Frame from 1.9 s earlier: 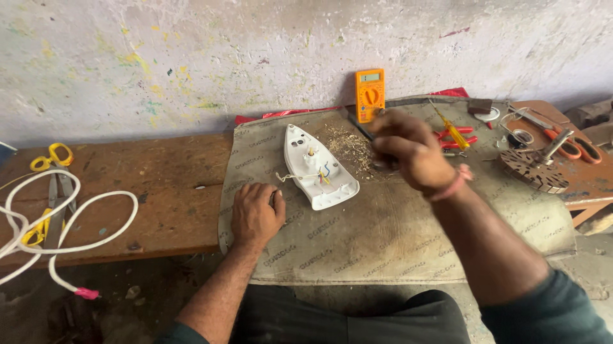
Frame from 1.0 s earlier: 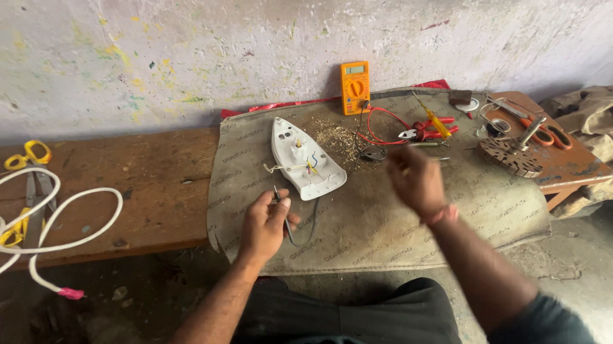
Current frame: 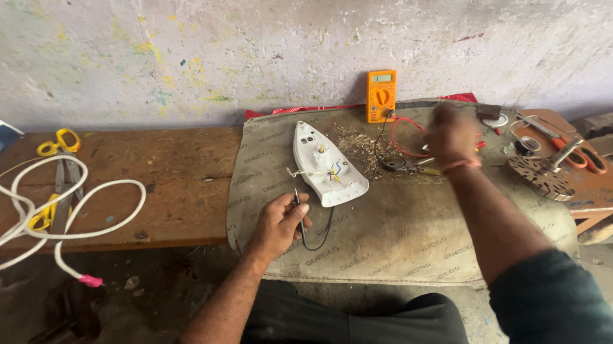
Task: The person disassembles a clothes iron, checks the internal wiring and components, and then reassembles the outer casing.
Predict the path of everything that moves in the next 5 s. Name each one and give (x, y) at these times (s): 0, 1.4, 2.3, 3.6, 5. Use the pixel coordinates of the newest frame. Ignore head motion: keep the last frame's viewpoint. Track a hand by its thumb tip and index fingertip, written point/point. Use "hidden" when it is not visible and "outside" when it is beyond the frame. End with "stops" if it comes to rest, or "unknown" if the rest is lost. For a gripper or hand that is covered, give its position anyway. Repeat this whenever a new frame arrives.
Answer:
black multimeter probe: (300, 212) (312, 194) (328, 183) (322, 182) (323, 180)
red multimeter test lead: (407, 137) (419, 161) (427, 159) (413, 153) (411, 151)
left hand: (306, 206)/(308, 199) (325, 192)/(322, 188) (334, 186)/(335, 181) (327, 182)/(330, 176) (326, 182)/(329, 175)
right hand: (434, 121)/(434, 116) (376, 181)/(377, 175) (378, 180)/(381, 176) (347, 167)/(350, 165) (349, 173)/(351, 172)

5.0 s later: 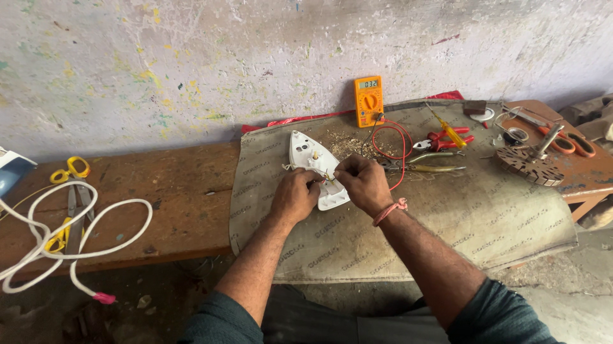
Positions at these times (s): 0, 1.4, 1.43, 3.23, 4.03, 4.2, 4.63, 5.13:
black multimeter probe: (315, 183) (373, 201) stops
blue and white iron body: (13, 169) (13, 169) (13, 169) hidden (222, 173) (219, 176) (219, 176) (223, 179)
white power cord: (69, 229) (69, 229) (65, 226) hidden (169, 116) (142, 133) (84, 222) (92, 214)
left hand: (317, 185)/(319, 178) (122, 172)/(108, 162) (123, 172)/(109, 163) unknown
right hand: (337, 174)/(340, 174) (387, 177)/(392, 169) (387, 177)/(392, 169) (385, 179)/(389, 175) (385, 179)/(389, 176) (383, 180)/(388, 177) stops

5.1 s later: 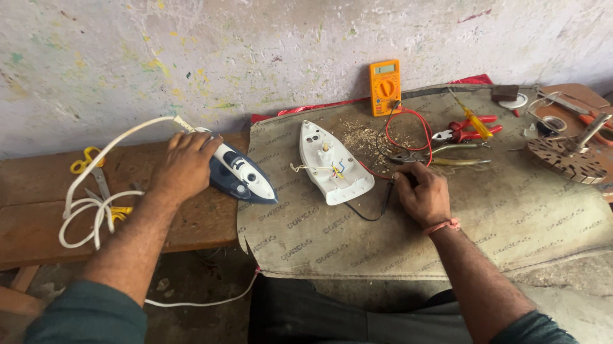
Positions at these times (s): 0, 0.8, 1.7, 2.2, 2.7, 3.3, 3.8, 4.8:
blue and white iron body: (233, 171) (218, 70) (277, 121) (284, 127) (289, 133) stops
left hand: (203, 163)/(219, 138) (205, 69)/(193, 74) (255, 125)/(269, 125) (268, 137)/(281, 134) (279, 150)/(284, 141) (279, 147)/(286, 144) (271, 140)/(283, 141) (267, 137)/(284, 141)
right hand: (397, 174)/(401, 171) (396, 173)/(401, 170) (392, 174)/(396, 170) (392, 173)/(396, 171) (293, 197)/(293, 191) (290, 192)/(290, 187) (292, 200)/(266, 183) (287, 190)/(287, 186)

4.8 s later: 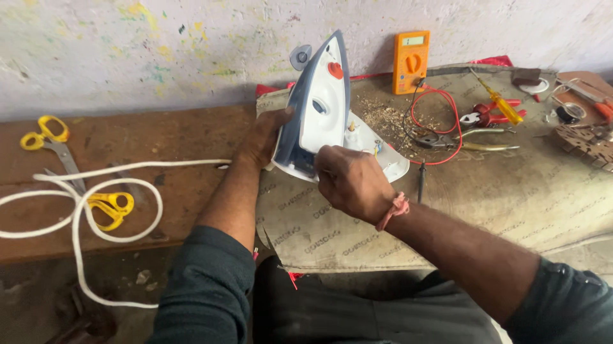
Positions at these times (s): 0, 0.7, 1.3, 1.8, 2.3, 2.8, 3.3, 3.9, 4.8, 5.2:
blue and white iron body: (315, 108) (321, 120) (312, 124) (309, 152) (323, 146) (330, 143) (328, 153) (331, 155) (329, 150) (338, 154)
left hand: (289, 110)/(304, 115) (292, 118)/(309, 121) (285, 123)/(301, 126) (281, 141)/(279, 139) (346, 182)/(343, 152) (348, 184)/(352, 154) (344, 175)/(341, 163) (348, 158)/(347, 153) (351, 162)/(344, 162) (345, 163)/(345, 148)
right hand: (323, 175)/(324, 169) (337, 200)/(331, 188) (326, 210)/(326, 201) (331, 181)/(331, 179) (342, 163)/(341, 160) (353, 174)/(350, 173) (353, 167)/(350, 163) (370, 147)/(366, 143) (413, 143)/(419, 138) (359, 223)/(366, 193)

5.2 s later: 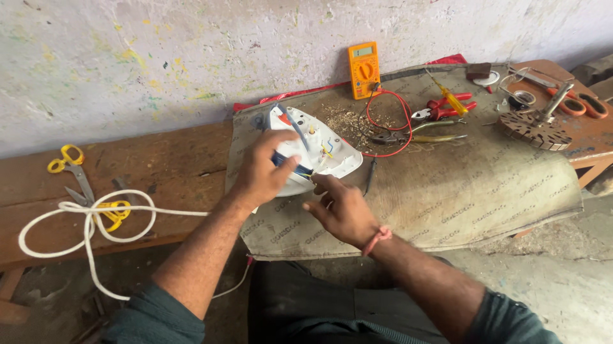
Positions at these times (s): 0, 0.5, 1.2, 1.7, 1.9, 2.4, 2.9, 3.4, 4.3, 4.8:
blue and white iron body: (286, 151) (276, 143) (252, 137) (252, 141) (249, 141) (279, 128) (301, 119) (317, 92) (380, 130) (381, 136)
white power cord: (91, 217) (91, 217) (112, 240) (268, 222) (268, 220) (271, 212) (280, 217) (305, 239) (369, 295) (368, 299)
left hand: (293, 158)/(292, 145) (257, 150)/(264, 150) (241, 144)/(254, 137) (243, 144)/(257, 138) (248, 140)/(263, 135) (254, 126)/(260, 127) (270, 128)/(273, 128) (336, 150)/(311, 128) (345, 174)/(351, 133) (343, 188)/(355, 147)
right hand: (309, 207)/(314, 182) (304, 189)/(302, 182) (311, 202)/(321, 182) (312, 211)/(312, 186) (307, 226)/(304, 200) (319, 196)/(329, 170) (328, 193)/(330, 172) (332, 203)/(342, 165) (420, 152)/(392, 133) (422, 150)/(393, 148)

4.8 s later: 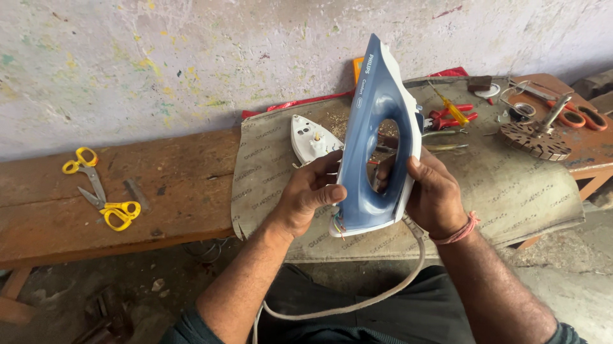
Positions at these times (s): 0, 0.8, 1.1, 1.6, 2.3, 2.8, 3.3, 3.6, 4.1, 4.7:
blue and white iron body: (376, 143) (378, 142) (379, 135) (397, 119) (327, 120) (320, 136) (279, 150) (273, 153) (268, 160) (263, 160)
white power cord: (364, 303) (360, 302) (360, 300) (357, 302) (301, 266) (303, 265) (306, 253) stops
left hand: (339, 193)/(353, 154) (335, 179)/(349, 157) (324, 166)/(351, 154) (320, 156)/(329, 143) (296, 141)/(308, 138) (276, 145)/(296, 142) (272, 156)/(288, 146) (271, 153)/(289, 144) (258, 153)/(275, 144) (257, 154)/(274, 145)
right hand: (416, 158)/(389, 156) (416, 152)/(388, 150) (416, 161)/(393, 141) (395, 156)/(408, 135) (327, 203)/(334, 164) (367, 194)/(392, 156) (336, 232)/(361, 211) (328, 244)/(348, 192) (327, 253)/(341, 203) (329, 254)/(341, 207)

